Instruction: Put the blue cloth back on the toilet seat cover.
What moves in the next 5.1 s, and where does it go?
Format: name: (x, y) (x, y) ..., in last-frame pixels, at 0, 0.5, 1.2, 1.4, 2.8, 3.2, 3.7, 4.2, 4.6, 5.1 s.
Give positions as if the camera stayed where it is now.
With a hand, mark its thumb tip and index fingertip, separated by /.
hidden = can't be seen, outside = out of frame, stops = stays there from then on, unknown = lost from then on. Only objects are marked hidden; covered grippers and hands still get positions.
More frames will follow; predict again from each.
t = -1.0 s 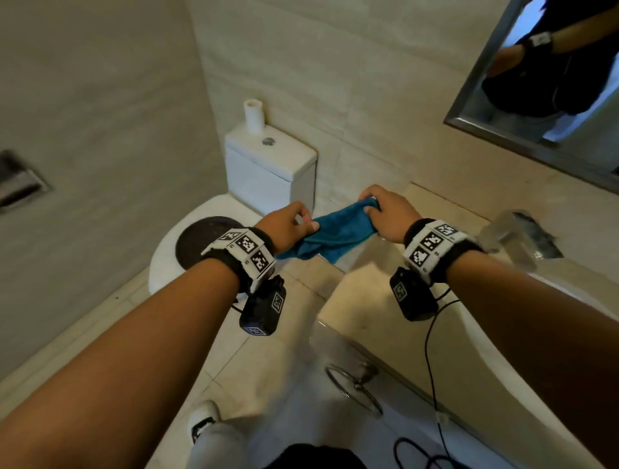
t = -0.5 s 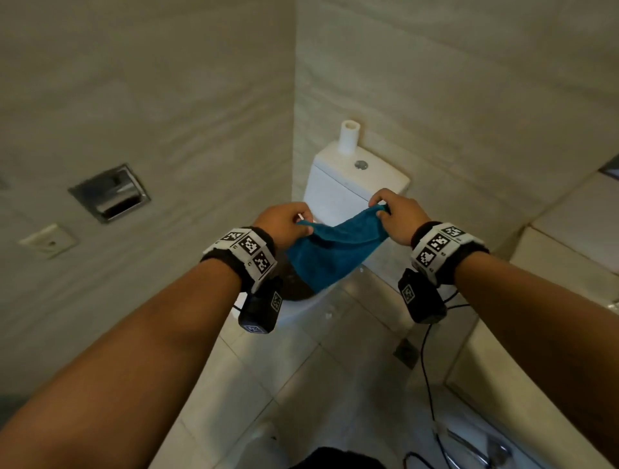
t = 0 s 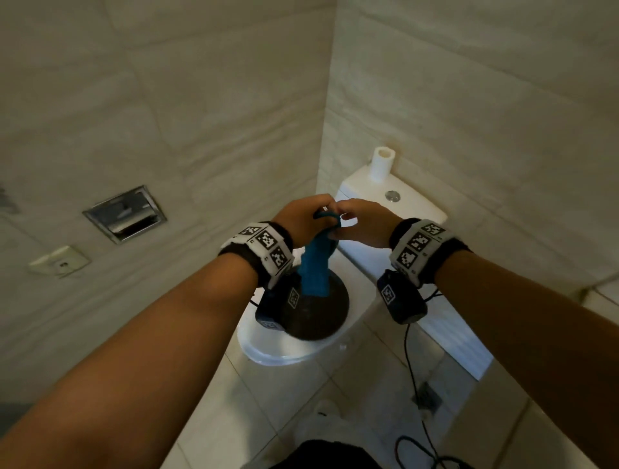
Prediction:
blue cloth: (317, 257) (321, 208) (313, 197) (309, 199) (314, 182) (317, 194) (304, 185) (304, 180) (302, 175) (309, 188)
left hand: (333, 215)/(334, 215) (300, 181)/(297, 182) (289, 162)/(293, 159) (280, 164)/(290, 155) (277, 168)/(277, 175) (270, 172)/(266, 172) (263, 175)/(264, 148) (261, 156)/(260, 152) (258, 145)/(258, 149) (266, 151)/(264, 159)
right hand: (329, 234)/(327, 222) (331, 180)/(327, 182) (331, 175)/(333, 182) (338, 188)/(340, 188) (351, 138)/(351, 153) (357, 147)/(352, 156) (350, 168)/(348, 148) (354, 170)/(343, 155) (360, 160)/(356, 165) (354, 156)/(355, 166)

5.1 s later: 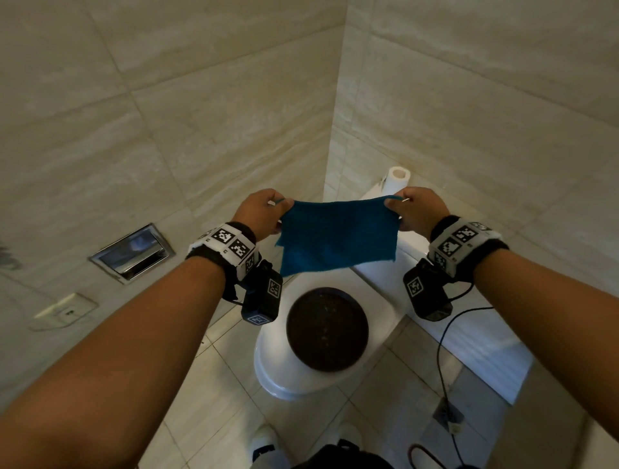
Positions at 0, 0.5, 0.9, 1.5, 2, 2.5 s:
blue cloth: (339, 234) (334, 240) (342, 235) (340, 266) (336, 313) (332, 325)
left hand: (292, 197)/(290, 206) (329, 217)/(333, 212) (321, 223)/(328, 204) (321, 262)/(317, 256) (320, 306)/(321, 301) (316, 318)/(315, 313)
right hand: (386, 198)/(387, 207) (344, 212)/(339, 213) (349, 216)/(344, 215) (359, 256)/(354, 256) (352, 300)/(350, 300) (344, 318)/(345, 313)

